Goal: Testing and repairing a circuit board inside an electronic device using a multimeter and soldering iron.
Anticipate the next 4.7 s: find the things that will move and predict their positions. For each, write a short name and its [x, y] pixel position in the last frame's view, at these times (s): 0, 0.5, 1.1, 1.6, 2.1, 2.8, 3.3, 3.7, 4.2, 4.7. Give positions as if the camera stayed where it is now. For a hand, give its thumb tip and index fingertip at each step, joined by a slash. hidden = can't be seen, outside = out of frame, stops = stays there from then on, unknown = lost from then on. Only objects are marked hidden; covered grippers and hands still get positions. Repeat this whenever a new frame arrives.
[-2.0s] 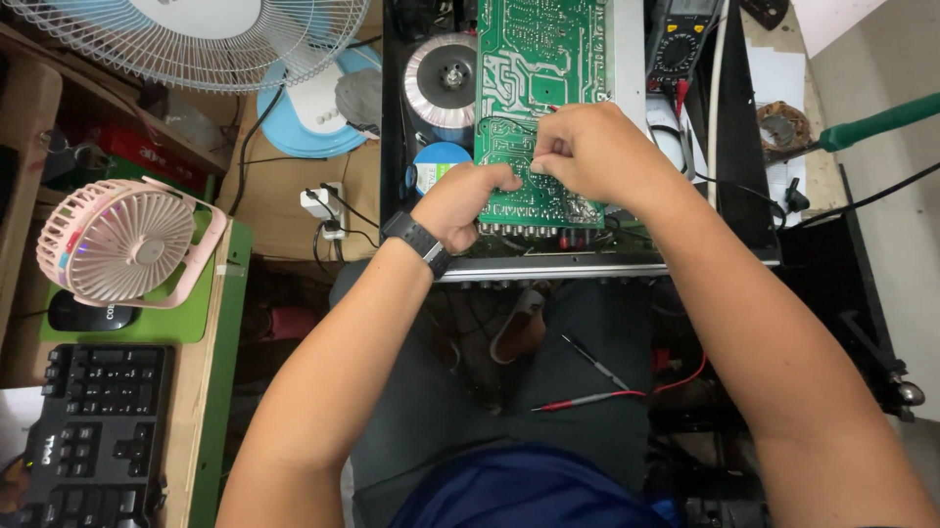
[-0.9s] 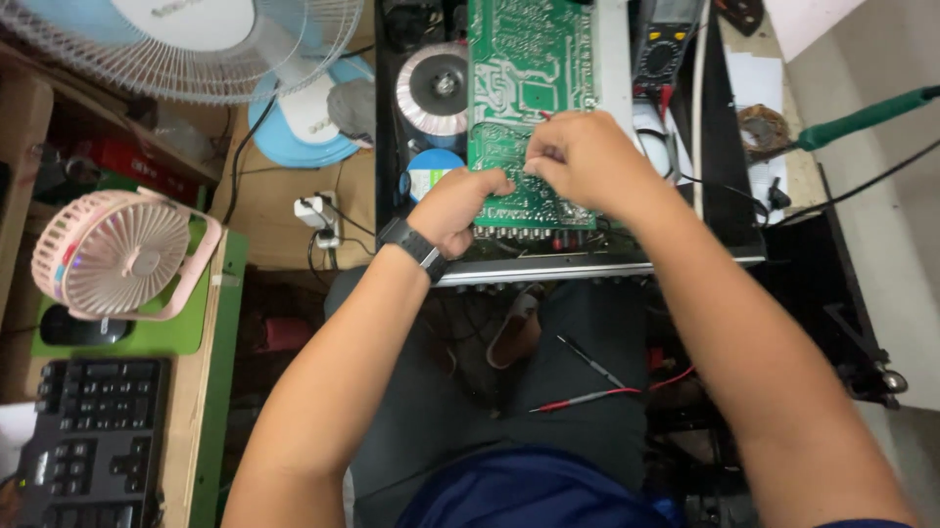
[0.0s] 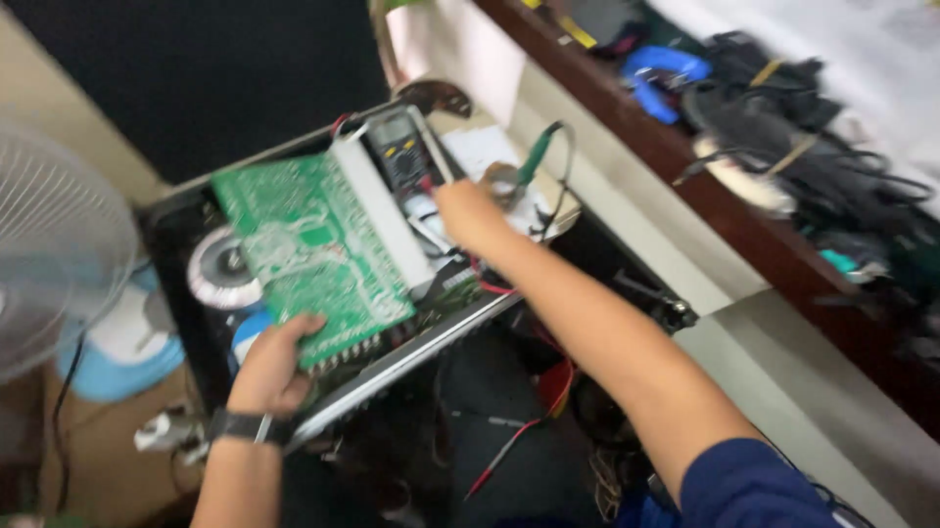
green circuit board: [311, 252] [313, 252] [318, 249] [313, 250] [328, 243] stops
left hand: [330, 318]/[318, 326] [325, 315]/[315, 316] [326, 320]/[313, 327] [322, 314]/[299, 326] [327, 325]/[327, 317] [321, 327]/[323, 316] [324, 327]/[326, 316] [322, 328]/[323, 317] [326, 327]/[326, 316] [334, 325]/[333, 314]
right hand: [450, 203]/[446, 208] [457, 214]/[455, 217] [452, 205]/[444, 203] [428, 206]/[432, 203] [352, 293]/[343, 290] [364, 287]/[347, 293] stops

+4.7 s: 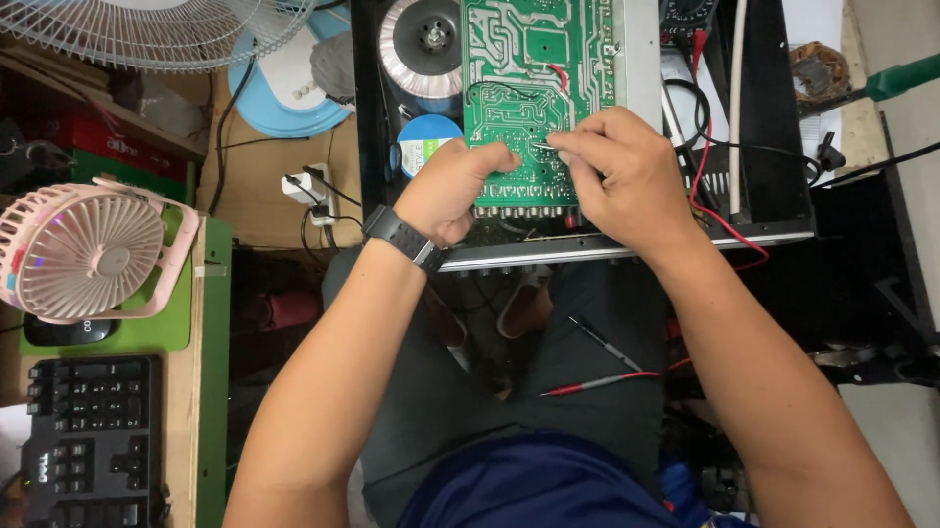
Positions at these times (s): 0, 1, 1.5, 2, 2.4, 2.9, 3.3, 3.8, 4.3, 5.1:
left hand: [501, 169]/[499, 155] [511, 158]/[470, 159] stops
right hand: [570, 145]/[549, 143] [572, 122]/[550, 132] [569, 123]/[545, 136] [568, 123]/[544, 135] [568, 135]/[548, 136] [566, 137]/[548, 137] [565, 136]/[546, 136] [561, 141]/[542, 141] [557, 139]/[543, 145] [564, 143]/[545, 143]

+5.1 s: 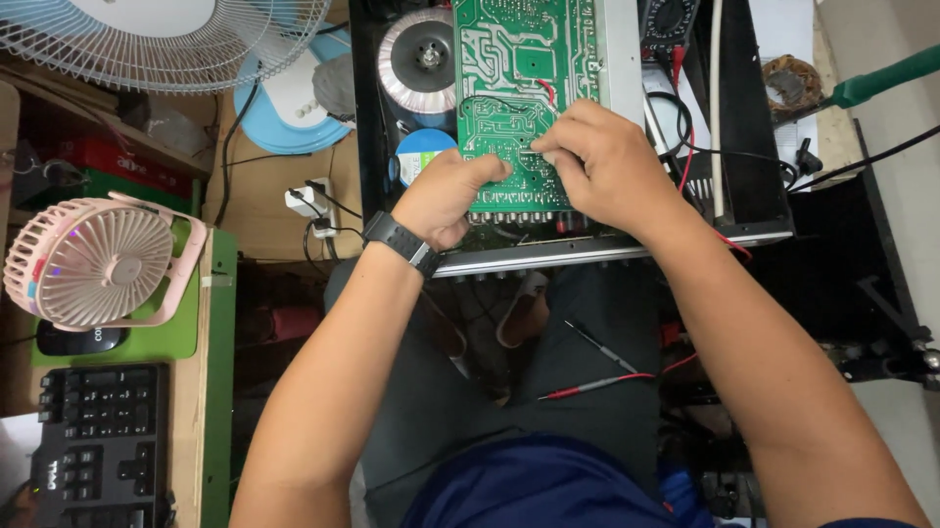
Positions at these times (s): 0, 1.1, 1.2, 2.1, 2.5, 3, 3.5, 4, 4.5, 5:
left hand: [505, 167]/[466, 169] [504, 167]/[462, 167] [505, 167]/[461, 167] [490, 172]/[489, 161] stops

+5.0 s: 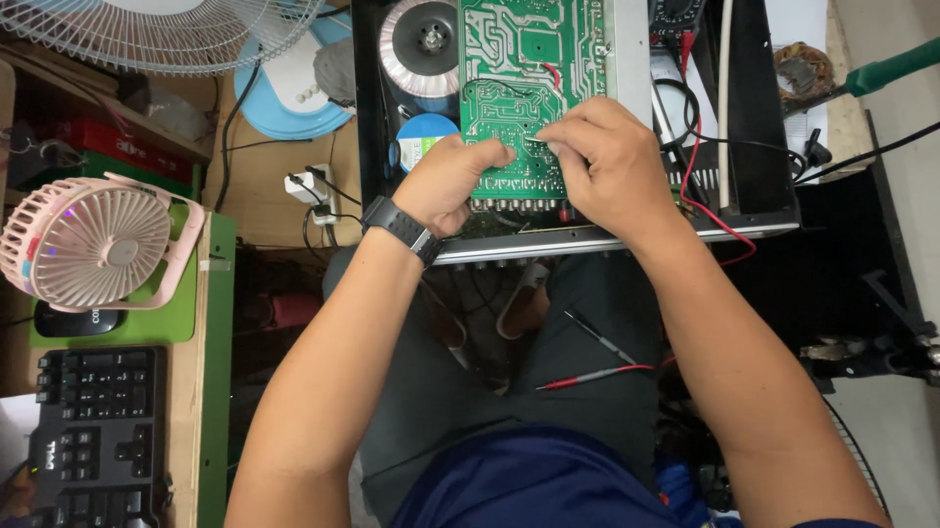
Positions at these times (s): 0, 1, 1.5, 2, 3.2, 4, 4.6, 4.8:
left hand: [493, 160]/[492, 152] [496, 154]/[492, 146] [498, 151]/[493, 146] [499, 149]/[492, 144] [497, 151]/[494, 145] [500, 150]/[497, 144] [511, 150]/[508, 132] [511, 150]/[508, 131]

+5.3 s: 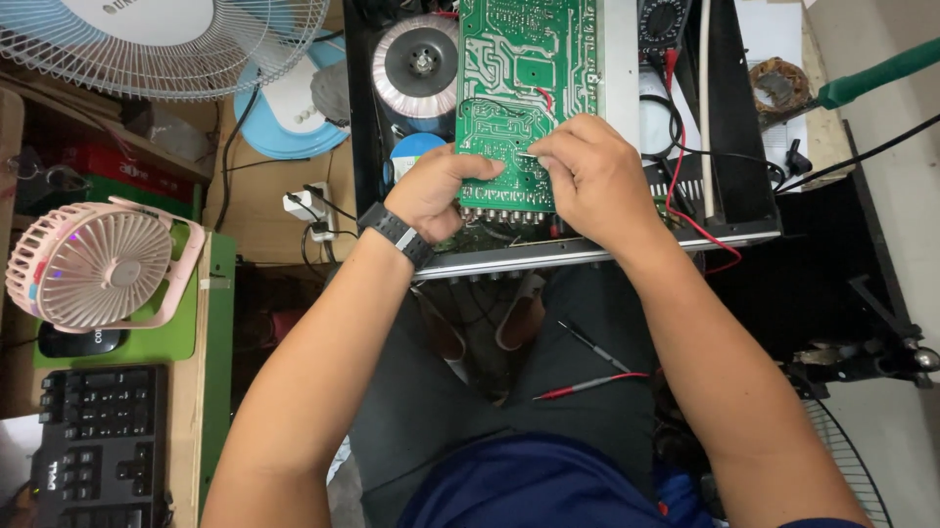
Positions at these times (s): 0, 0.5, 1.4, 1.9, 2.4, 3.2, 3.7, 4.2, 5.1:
small metal tool with dark handle: [530, 155] [531, 156] [530, 156] [532, 157] [537, 154] [544, 179] stops
right hand: [548, 153]/[534, 157] [549, 154]/[535, 157] [548, 153]/[533, 157] [549, 154]/[534, 157] [548, 154]/[533, 155] [543, 180]/[546, 173] stops

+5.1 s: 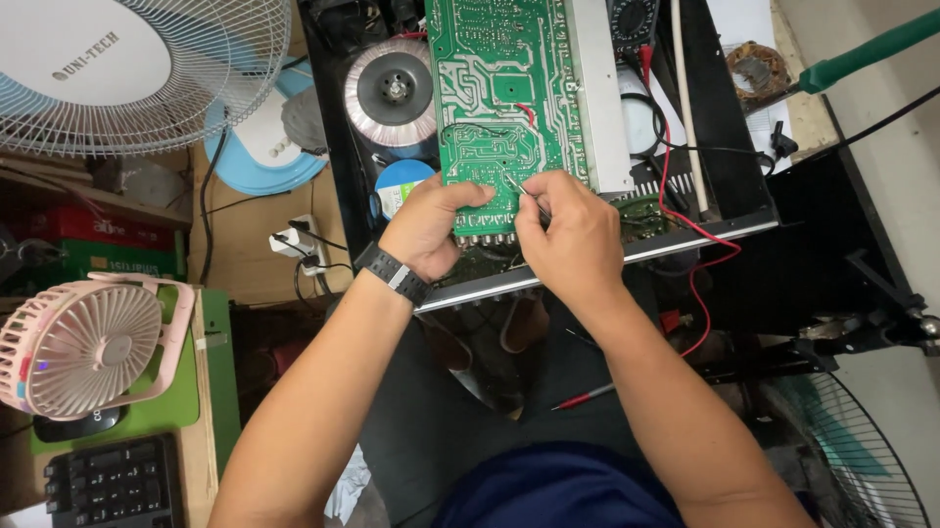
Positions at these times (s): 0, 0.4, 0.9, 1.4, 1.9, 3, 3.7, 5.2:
small metal tool with dark handle: [529, 198] [532, 185] [522, 204] [523, 200] [522, 198] [517, 195] [551, 181] [534, 186]
right hand: [528, 199]/[528, 192] [534, 197]/[532, 187] [523, 204]/[520, 190] [525, 204]/[524, 190] [523, 205]/[525, 190] [523, 202]/[519, 195] [552, 183]/[541, 171] [542, 187]/[530, 182]

